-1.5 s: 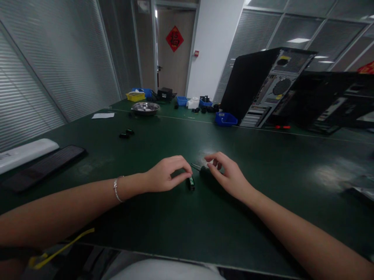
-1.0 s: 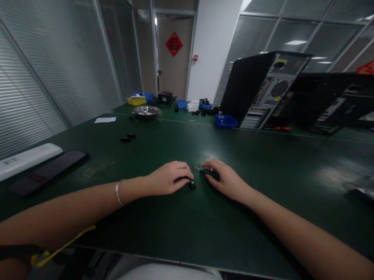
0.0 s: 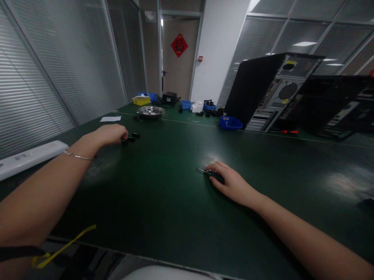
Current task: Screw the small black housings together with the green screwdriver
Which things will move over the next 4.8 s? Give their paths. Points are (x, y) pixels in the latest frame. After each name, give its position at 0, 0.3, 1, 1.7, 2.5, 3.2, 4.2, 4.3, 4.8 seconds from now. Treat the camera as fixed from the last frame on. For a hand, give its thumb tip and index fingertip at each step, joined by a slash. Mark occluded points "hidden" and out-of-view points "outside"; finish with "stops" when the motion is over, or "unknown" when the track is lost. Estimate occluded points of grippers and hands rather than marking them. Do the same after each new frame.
small black housing: (131, 139) (131, 139) (169, 156) (191, 175) (190, 174) (189, 174) (192, 177) stops
left hand: (119, 142)/(125, 141) (127, 137)/(127, 135) (170, 161)/(172, 149) (191, 178)/(193, 174) (188, 176)/(193, 173) (191, 178)/(194, 170) (190, 180)/(190, 176) stops
right hand: (212, 178)/(205, 171) (212, 179)/(205, 171) (213, 179)/(204, 171) (213, 179)/(206, 175) (210, 182)/(202, 179) (211, 179)/(204, 176) (209, 182)/(203, 180) stops

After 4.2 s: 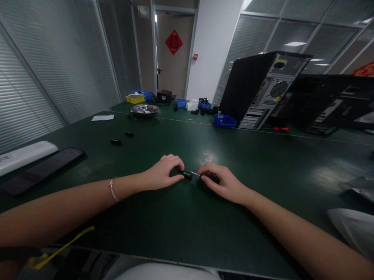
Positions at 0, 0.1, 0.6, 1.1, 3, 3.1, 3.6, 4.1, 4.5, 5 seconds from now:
left hand: (184, 178)/(184, 173) (184, 178)/(184, 173) (184, 177)/(185, 172) (184, 177)/(187, 171) (184, 185)/(194, 188) (186, 174)/(194, 165) (189, 181)/(189, 175) (187, 189)/(191, 167) (173, 177)/(179, 168) (177, 174)/(177, 171)

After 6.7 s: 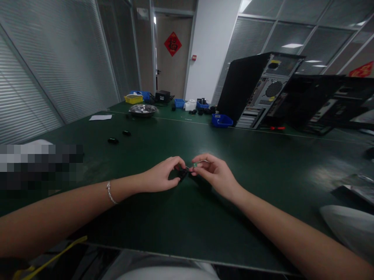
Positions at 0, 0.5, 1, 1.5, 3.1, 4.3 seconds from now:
small black housing: (182, 173) (185, 177) (183, 178) (183, 178) hidden (121, 137)
small black housing: (126, 133) (126, 133) (126, 133) (126, 133) hidden (149, 144)
left hand: (181, 181)/(188, 171) (188, 189)/(187, 174) stops
right hand: (194, 169)/(194, 163) (190, 179)/(186, 172) (187, 182)/(183, 175) (189, 182)/(184, 176) (194, 174)/(188, 174) (195, 171)/(190, 172)

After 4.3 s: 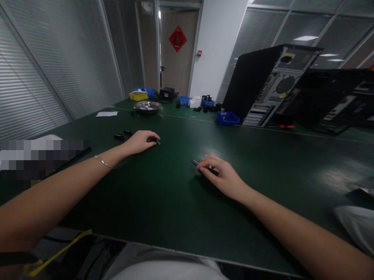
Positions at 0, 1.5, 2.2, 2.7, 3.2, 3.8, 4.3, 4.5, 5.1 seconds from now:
small black housing: (155, 141) (189, 170) (190, 169) (193, 170) (193, 170) (192, 171) (185, 170) stops
small green circuit board: (158, 142) (197, 168) (200, 167) (198, 166) (195, 170) (193, 170) (187, 169) stops
left hand: (156, 144)/(160, 140) (193, 183)/(201, 168) (195, 186)/(197, 167) (195, 182)/(201, 166) (195, 183)/(201, 163) (196, 183)/(199, 164) (186, 177)/(193, 167) (182, 175)/(192, 169) (184, 174)/(185, 168)
right hand: (202, 169)/(196, 170) (202, 168)/(197, 166) (203, 165)/(199, 163) (201, 169)/(197, 163) (197, 176)/(195, 168) (194, 176)/(194, 168) (202, 173)/(199, 166) (205, 174)/(200, 165) (210, 171)/(202, 165)

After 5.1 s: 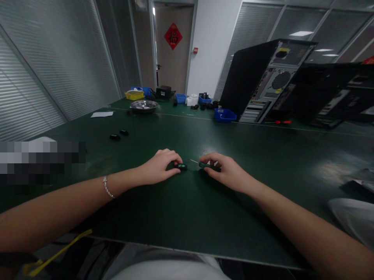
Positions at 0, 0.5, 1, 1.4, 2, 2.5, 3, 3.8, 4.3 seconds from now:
left hand: (180, 172)/(182, 166) (178, 166)/(180, 161) (181, 167)/(183, 164) (182, 168)/(183, 164) (175, 165)/(189, 160) (180, 172)/(185, 168) (179, 167)/(179, 164) stops

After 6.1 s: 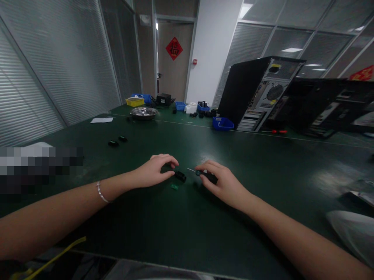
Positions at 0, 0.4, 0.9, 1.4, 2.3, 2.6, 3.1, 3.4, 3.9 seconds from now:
small black housing: (180, 176) (181, 177) (181, 177) (180, 177) (178, 177) (177, 176) (181, 182) stops
small green circuit board: (175, 187) (176, 187) (179, 183) (184, 179) (192, 173) (191, 172) (186, 175) (184, 181) (184, 182)
left hand: (175, 174)/(178, 169) (173, 190)/(177, 187) (177, 183)/(180, 184) (182, 182)/(184, 178) (183, 180)/(182, 169) (182, 183)/(185, 178) (183, 193)/(191, 176) stops
right hand: (202, 177)/(194, 172) (203, 178)/(196, 174) (203, 174)/(196, 173) (202, 177)/(192, 175) (195, 178)/(191, 172) (194, 177)/(189, 169) (188, 181)/(184, 175) (185, 185)/(183, 182) (187, 186)/(183, 183)

